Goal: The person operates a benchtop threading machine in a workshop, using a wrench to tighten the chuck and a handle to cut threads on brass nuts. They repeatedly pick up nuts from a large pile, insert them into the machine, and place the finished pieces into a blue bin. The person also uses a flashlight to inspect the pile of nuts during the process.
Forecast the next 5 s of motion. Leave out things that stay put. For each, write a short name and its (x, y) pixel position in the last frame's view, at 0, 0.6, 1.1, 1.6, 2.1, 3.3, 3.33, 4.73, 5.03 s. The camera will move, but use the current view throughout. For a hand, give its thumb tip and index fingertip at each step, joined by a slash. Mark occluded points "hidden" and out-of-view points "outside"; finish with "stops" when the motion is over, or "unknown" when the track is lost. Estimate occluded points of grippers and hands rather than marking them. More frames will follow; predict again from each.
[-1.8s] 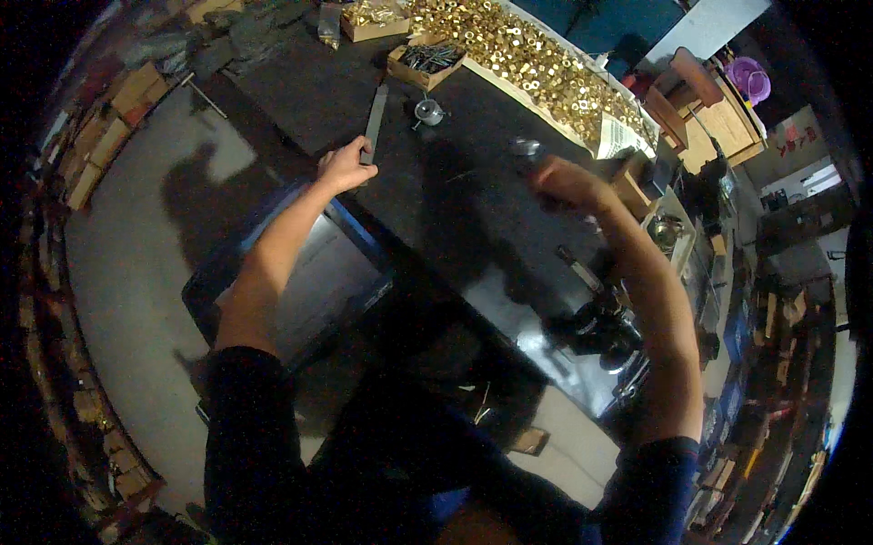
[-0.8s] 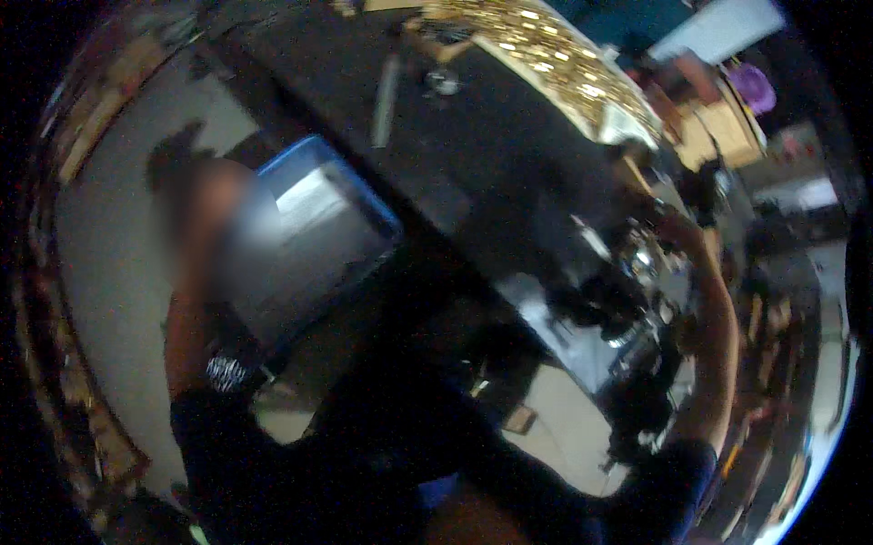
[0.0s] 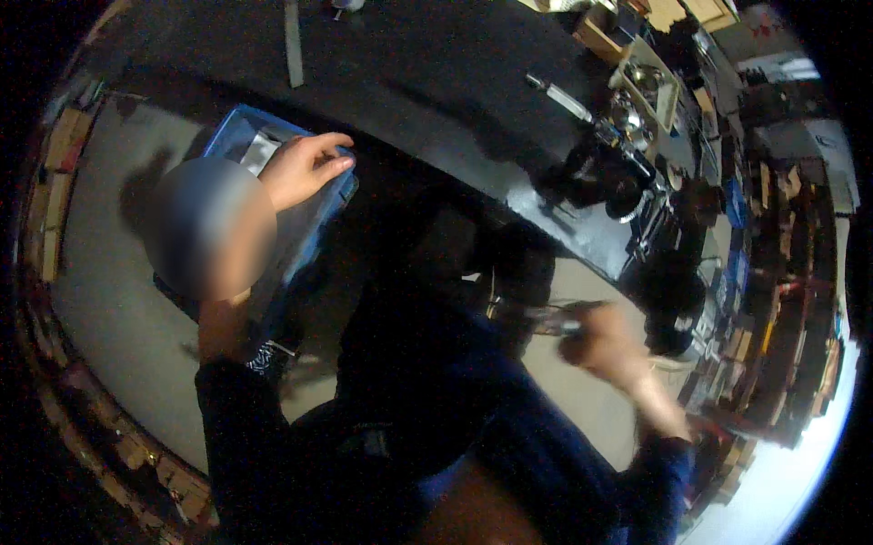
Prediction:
metal air blow gun with long nozzle: (552, 320) (593, 309) (604, 368) (530, 316) (577, 363) (620, 372) (619, 378) (618, 378) (594, 318)
left hand: (349, 163)/(349, 144) (370, 173)/(374, 156) (383, 176)/(385, 159) (388, 194)/(387, 177) (377, 206)/(379, 188) (375, 200)/(389, 196) (374, 200)/(388, 195) (505, 379)/(512, 375) (426, 255)/(434, 239)
right hand: (569, 343)/(572, 326) (590, 332)/(596, 334) (593, 392)/(593, 375) (536, 340)/(536, 338) (586, 374)/(589, 377) (616, 399)/(620, 389) (614, 405)/(618, 394) (614, 397)/(618, 383) (582, 340)/(591, 343)

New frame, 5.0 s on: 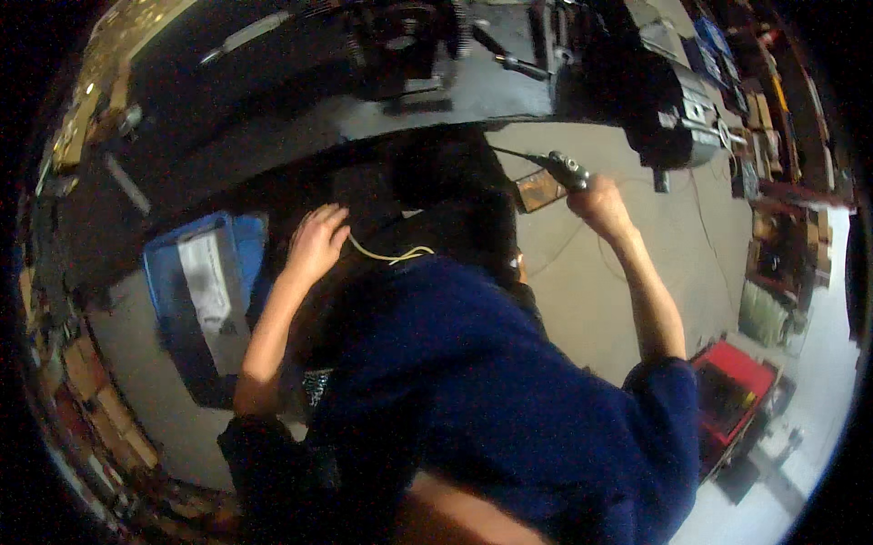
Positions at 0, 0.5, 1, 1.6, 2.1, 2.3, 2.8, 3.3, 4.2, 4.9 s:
metal air blow gun with long nozzle: (567, 170) (443, 172) (546, 151) (586, 194) (742, 139) (727, 131) hidden hidden hidden hidden
left hand: (347, 231)/(345, 211) (347, 218)/(333, 194) (350, 216)/(338, 194) (348, 228)/(348, 207) (348, 223)/(347, 201) (328, 230)/(327, 209) (206, 95)/(208, 85) (175, 27)/(169, 28) unknown
right hand: (568, 202)/(581, 199) (464, 196)/(473, 193) (548, 183)/(553, 182) (596, 219)/(599, 210) (735, 130)/(733, 127) (729, 133)/(728, 131) outside unknown

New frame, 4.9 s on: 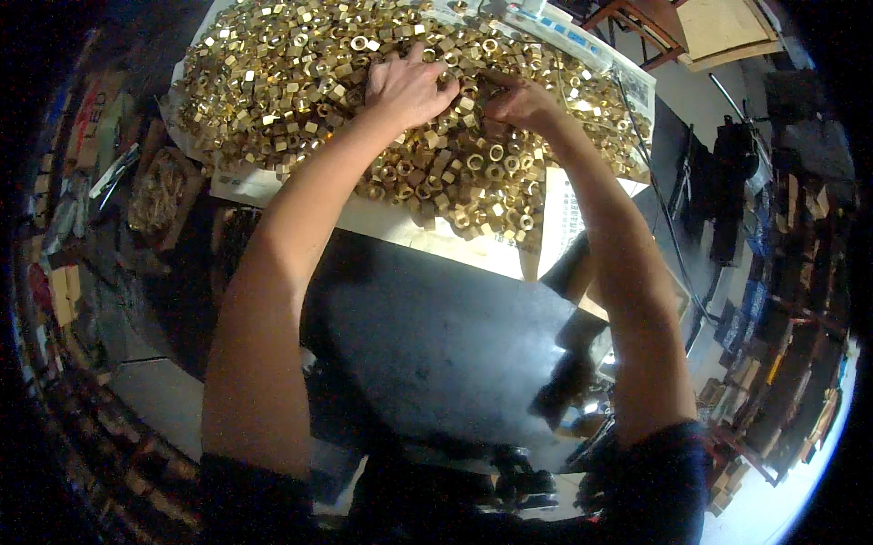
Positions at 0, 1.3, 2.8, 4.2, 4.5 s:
batch of brass hex nuts: (457, 157) (447, 256) (452, 373) (451, 361) (457, 376)
left hand: (455, 86)/(435, 73) (429, 237)/(417, 210) (399, 336)/(396, 314) (431, 318)/(435, 290) (431, 332)/(437, 315)
right hand: (495, 113)/(479, 87) (478, 220)/(461, 195) (494, 339)/(494, 308) (468, 331)/(468, 287) (471, 344)/(471, 308)

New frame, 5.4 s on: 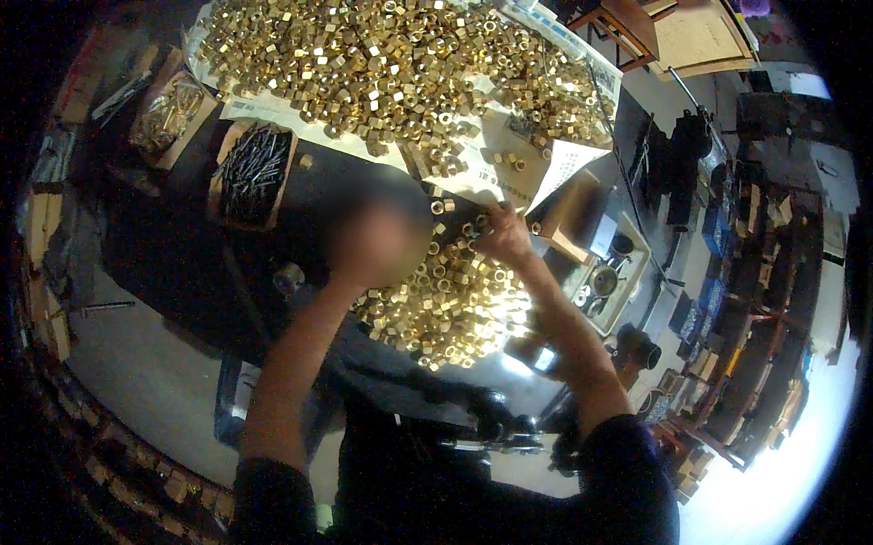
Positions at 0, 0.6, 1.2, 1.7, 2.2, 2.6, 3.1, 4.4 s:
batch of brass hex nuts: (443, 302) (444, 305) (438, 298) (438, 298) (432, 299) (431, 298) (440, 296) (436, 281)
left hand: (402, 221)/(399, 204) (404, 242)/(414, 222) (421, 154)/(411, 130) (419, 166)/(418, 134) (422, 218)/(416, 198) (422, 235)/(425, 213) (423, 225)/(424, 203) (356, 325)/(357, 319)
right hand: (480, 241)/(487, 204) (483, 259)/(489, 228) (446, 158)/(458, 129) (438, 169)/(430, 142) (434, 253)/(431, 213) (472, 234)/(473, 199) (477, 232)/(474, 218) (536, 223)/(529, 217)

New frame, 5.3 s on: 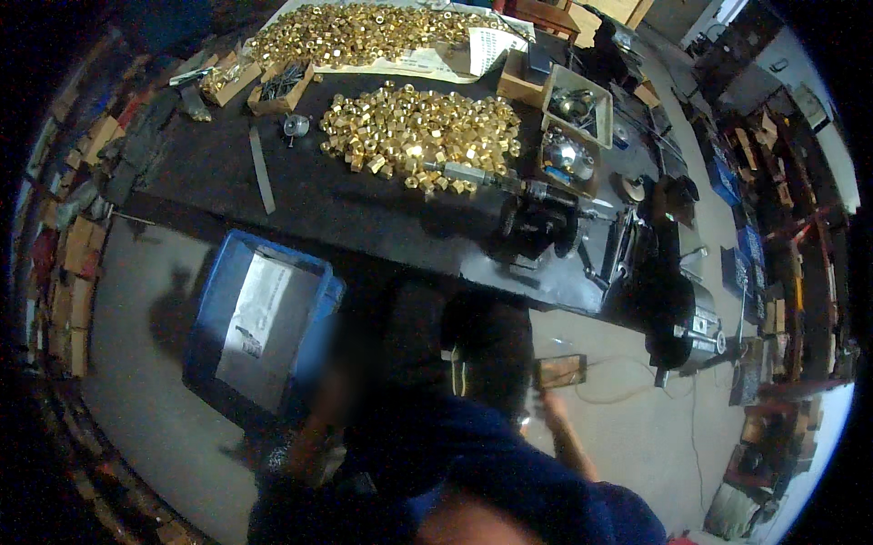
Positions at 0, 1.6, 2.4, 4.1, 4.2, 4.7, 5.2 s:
metal air blow gun with long nozzle: hidden (726, 347) (504, 369) (510, 340) (511, 339) (574, 291) (537, 252)
single brass hex nut: hidden hidden hidden (403, 301) (401, 301) (407, 239) (405, 196)
left hand: (354, 372)/(354, 372) (386, 345)/(374, 340) (400, 285)/(417, 289) (400, 290)/(405, 296) (398, 290)/(403, 295) (402, 228)/(404, 236) (426, 193)/(420, 182)
right hand: (538, 393)/(530, 389) (719, 356)/(714, 359) (506, 388)/(512, 387) (503, 367)/(515, 365) (503, 366)/(515, 364) (565, 320)/(569, 294) (545, 288)/(556, 268)

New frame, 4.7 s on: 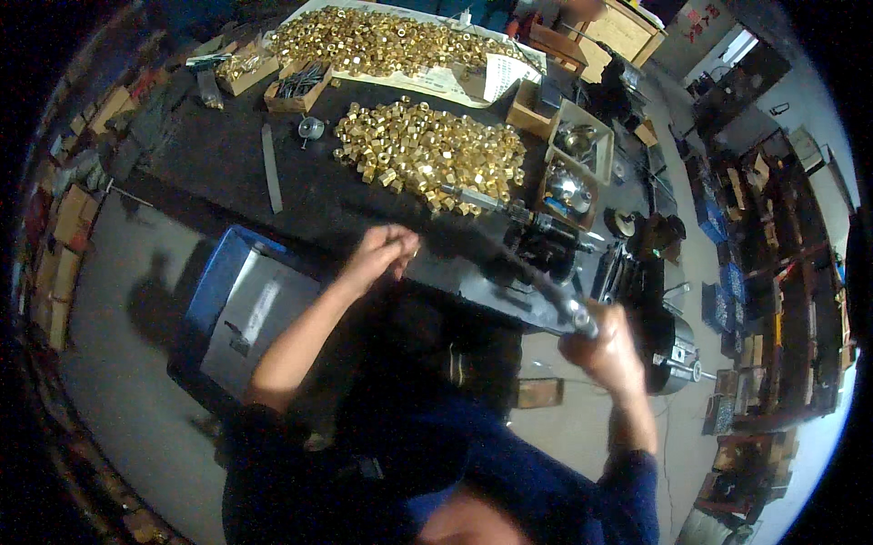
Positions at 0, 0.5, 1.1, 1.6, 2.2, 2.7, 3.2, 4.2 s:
metal air blow gun with long nozzle: (576, 313) (548, 277) (546, 267) (545, 260) (495, 353) (454, 364) (447, 373) (449, 359)
single brass hex nut: (413, 252) (416, 211) (408, 210) stops
flat steel wrench: hidden hidden hidden hidden hidden (659, 278) (658, 280) (503, 251)
left hand: (413, 241)/(413, 249) (438, 210)/(432, 199) (481, 206)/(483, 206) (481, 203)/(484, 205) (449, 188)/(454, 200) (423, 213)/(426, 214) (431, 360)/(436, 353) (485, 288)/(497, 285)
right hand: (561, 339)/(566, 317) (546, 309)/(557, 293) (543, 303)/(553, 287) (546, 297)/(556, 282) (498, 385)/(506, 375) (631, 328)/(633, 303) (655, 288)/(661, 295) (492, 341)/(496, 319)

